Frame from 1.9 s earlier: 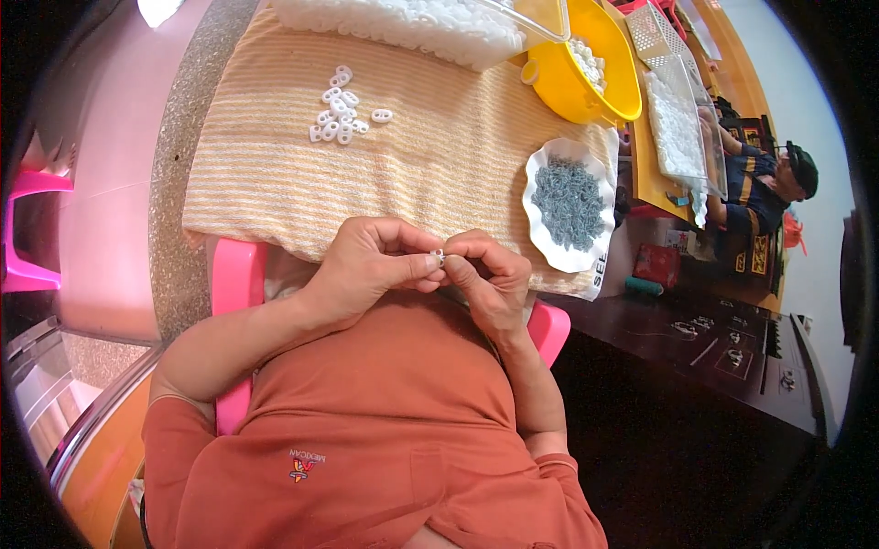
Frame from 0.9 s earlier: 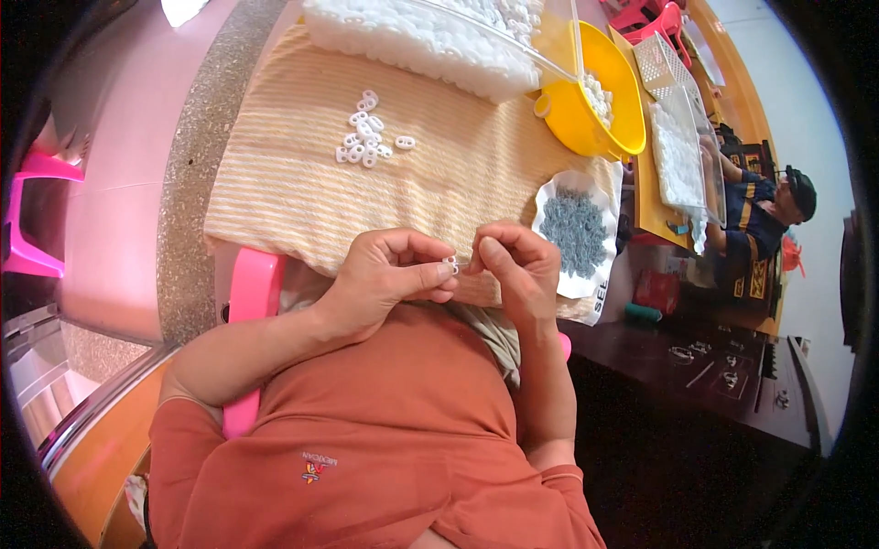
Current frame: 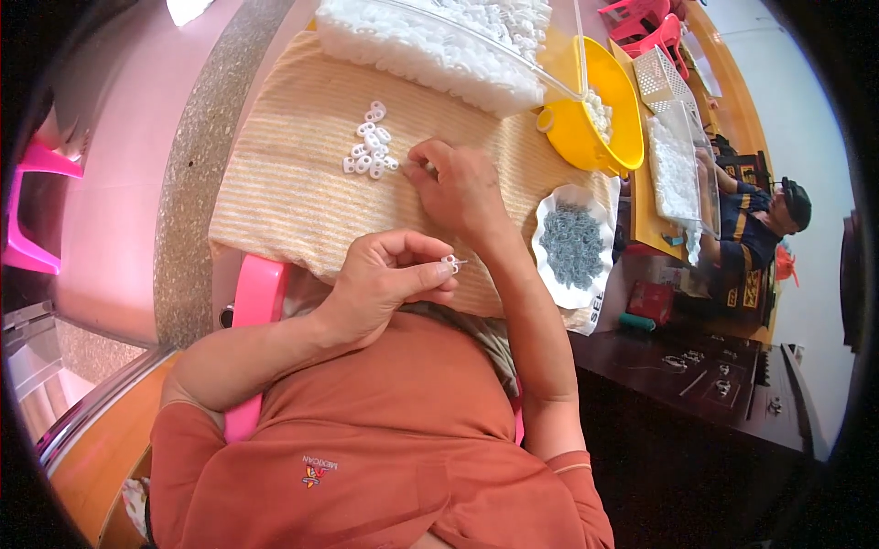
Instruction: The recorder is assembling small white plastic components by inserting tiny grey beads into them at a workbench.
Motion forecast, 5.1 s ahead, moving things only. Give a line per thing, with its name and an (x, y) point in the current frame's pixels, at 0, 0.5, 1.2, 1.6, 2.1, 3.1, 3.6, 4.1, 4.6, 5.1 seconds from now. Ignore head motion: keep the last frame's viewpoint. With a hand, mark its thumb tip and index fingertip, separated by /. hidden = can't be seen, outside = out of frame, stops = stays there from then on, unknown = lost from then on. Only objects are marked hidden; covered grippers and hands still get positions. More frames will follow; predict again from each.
white oval plastic shell: (409, 165) hidden hidden (454, 183) (467, 235) (468, 255) stops
right hand: (418, 166)/(421, 163) (448, 183)/(447, 173) (465, 195)/(459, 181) (462, 192)/(456, 182) (464, 250)/(463, 225) (470, 268)/(462, 237) (475, 267)/(464, 237) (471, 270)/(464, 238) stops

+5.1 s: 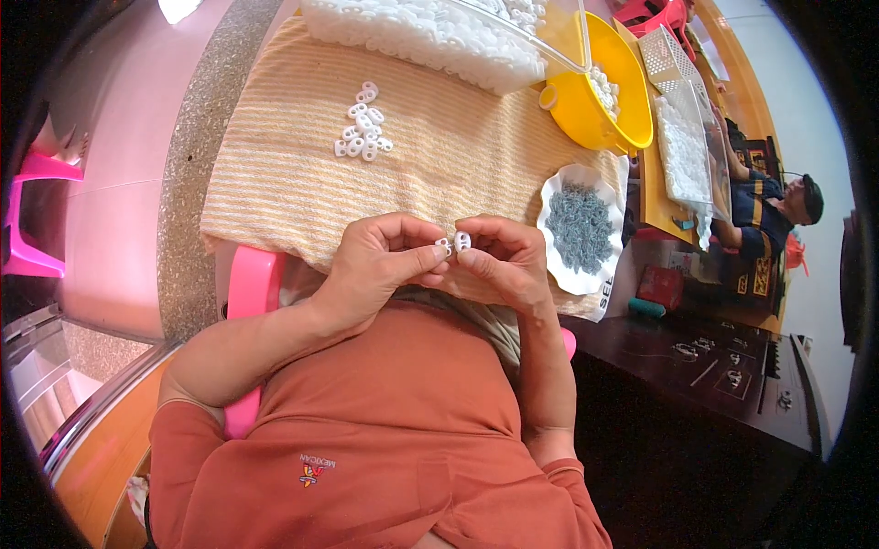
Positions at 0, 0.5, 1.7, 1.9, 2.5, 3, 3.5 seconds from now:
small white plastic insert: (444, 247) (445, 248) (447, 251) (446, 253) (451, 250) (452, 256) (453, 268)
white oval plastic shell: (463, 242) (457, 244) (456, 251) (455, 253) (460, 252) (460, 256) (457, 268)
left hand: (439, 247)/(442, 239) (440, 250)/(445, 239) (441, 255)/(442, 248) (442, 257)/(443, 252) (443, 253)/(446, 247) (447, 258)/(442, 252) (448, 270)/(434, 263)
right hand: (468, 256)/(460, 223) (461, 260)/(454, 228) (460, 266)/(450, 237) (459, 268)/(450, 238) (460, 267)/(453, 236) (463, 273)/(456, 239) (456, 288)/(450, 254)

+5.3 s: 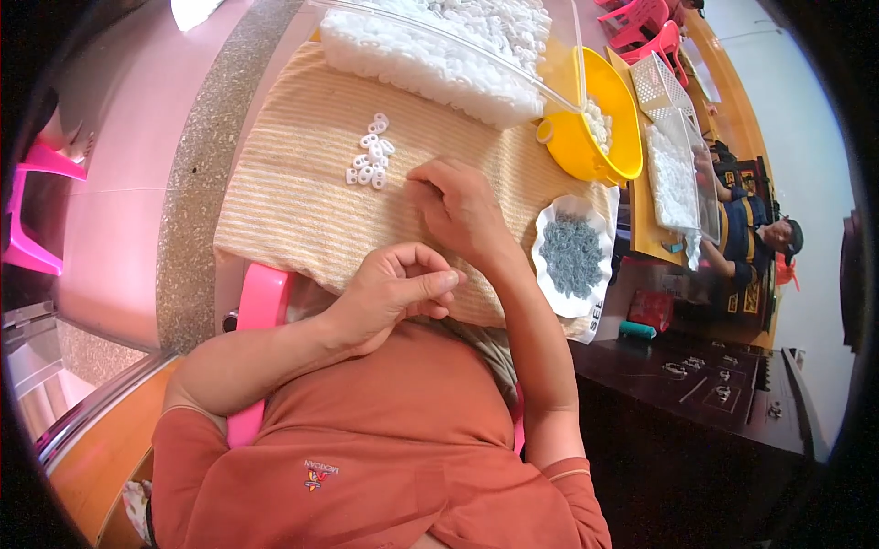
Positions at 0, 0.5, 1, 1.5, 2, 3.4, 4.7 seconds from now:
left hand: (448, 276)/(449, 273) (434, 252)/(439, 261) (438, 267)/(440, 267) (451, 292)/(457, 275) (453, 298)/(458, 281) (451, 297)/(454, 280) (447, 288)/(453, 276)
right hand: (420, 189)/(419, 179) (448, 268)/(451, 259) (458, 285)/(456, 274) (464, 288)/(461, 278) (549, 266)/(554, 257) (558, 247)/(561, 245) (468, 289)/(466, 284)

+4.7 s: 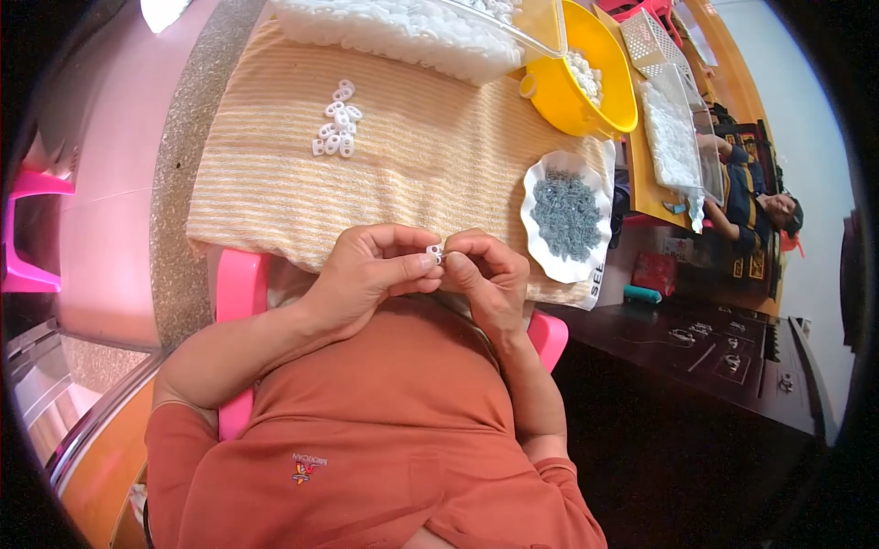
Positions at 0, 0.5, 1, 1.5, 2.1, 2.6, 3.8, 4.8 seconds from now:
small white plastic insert: (434, 253) (435, 254) (433, 255) (431, 255) (432, 254) (433, 255) (423, 246) (416, 233)
white oval plastic shell: (346, 148) (346, 148) (346, 148) (346, 148) (346, 148) (346, 148) (347, 146) (410, 197)
tiny grey metal spring: (442, 257) (442, 256) (440, 257) (438, 259) (439, 258) (439, 259) (437, 243) (427, 229)
left hand: (427, 257)/(434, 243) (428, 257)/(435, 244) (427, 256)/(434, 245) (426, 259)/(433, 248) (428, 257)/(435, 246) (427, 257)/(436, 246) (412, 253)/(419, 234) (406, 240)/(411, 220)
right hand: (451, 257)/(449, 252) (451, 256)/(447, 249) (447, 257)/(444, 253) (445, 259)/(442, 255) (448, 259)/(442, 253) (449, 256)/(443, 258) (368, 156)/(367, 140) (421, 205)/(417, 189)

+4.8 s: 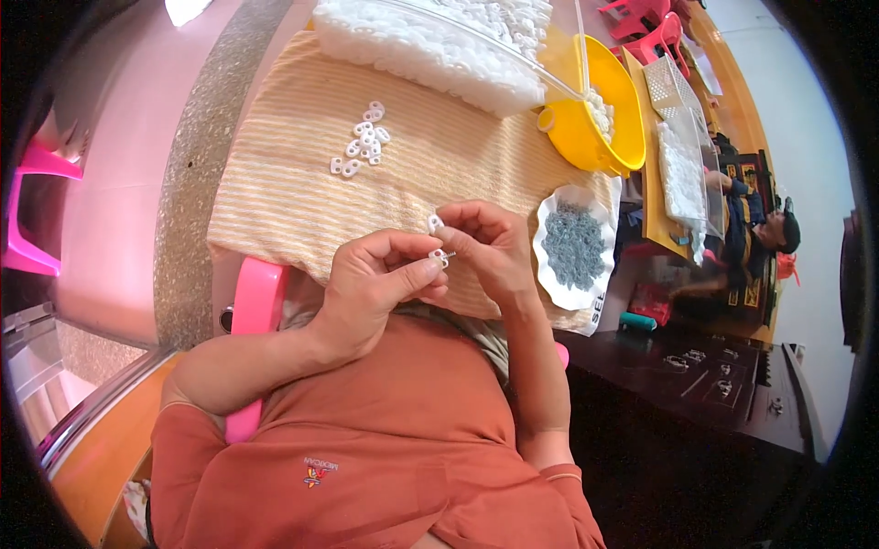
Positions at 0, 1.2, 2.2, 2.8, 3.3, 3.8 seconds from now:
white oval plastic shell: (435, 224) hidden (460, 249) stops
right hand: (443, 232)/(440, 216) (475, 243)/(468, 228) (460, 263)/(456, 234) (466, 265)/(456, 233) stops

